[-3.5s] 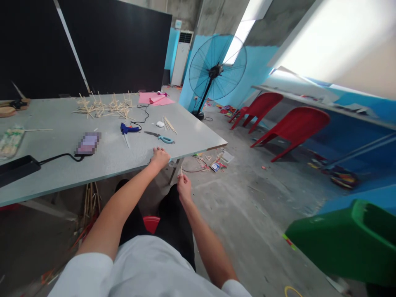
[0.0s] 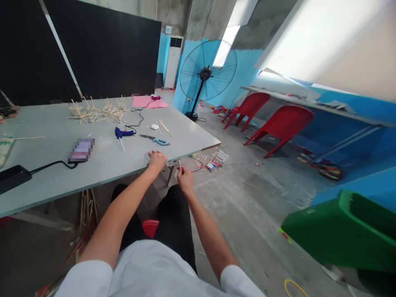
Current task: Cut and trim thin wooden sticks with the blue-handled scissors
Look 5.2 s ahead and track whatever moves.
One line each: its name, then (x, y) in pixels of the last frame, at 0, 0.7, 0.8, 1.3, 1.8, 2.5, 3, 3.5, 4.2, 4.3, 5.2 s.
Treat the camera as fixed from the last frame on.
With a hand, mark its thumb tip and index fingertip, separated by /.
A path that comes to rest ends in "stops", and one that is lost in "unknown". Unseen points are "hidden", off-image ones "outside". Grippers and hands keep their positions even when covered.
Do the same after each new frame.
short thin wooden stick: (180, 165) (179, 162) (179, 162) (170, 189) (179, 163) (169, 190) hidden hidden (169, 165) (169, 165) (154, 198)
blue-handled scissors: (170, 163) (169, 163) (169, 163) (169, 163) (169, 163) (170, 164) (169, 164) (170, 163) (161, 167) stops
left hand: (163, 162)/(161, 154) (160, 160)/(158, 152) (160, 160)/(158, 152) (159, 159)/(158, 152) (159, 160)/(158, 152) (162, 161)/(160, 153) (160, 160)/(159, 152) (161, 161)/(158, 152) (152, 162)/(152, 154) stops
right hand: (179, 166)/(177, 170) (179, 164)/(178, 167) (178, 166)/(177, 169) (172, 188)/(170, 192) (179, 163)/(175, 167) (171, 185)/(166, 189) unknown

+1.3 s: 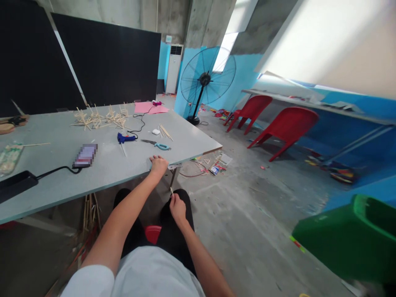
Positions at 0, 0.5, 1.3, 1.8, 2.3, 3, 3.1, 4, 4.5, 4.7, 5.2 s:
short thin wooden stick: (172, 192) (181, 166) (171, 193) hidden hidden (170, 168) (171, 168) (157, 202) (170, 173) (167, 198) (171, 173)
blue-handled scissors: (171, 167) (171, 166) (172, 167) (171, 167) (172, 166) (163, 170) (163, 170) (163, 170) (165, 169) (165, 171) (165, 173)
left hand: (161, 163)/(160, 156) (161, 164)/(160, 156) (164, 164)/(162, 156) (162, 164)/(161, 156) (162, 164)/(160, 156) (154, 166)/(154, 158) stops
right hand: (175, 192)/(173, 195) (180, 166)/(177, 170) (173, 188)/(169, 193) unknown

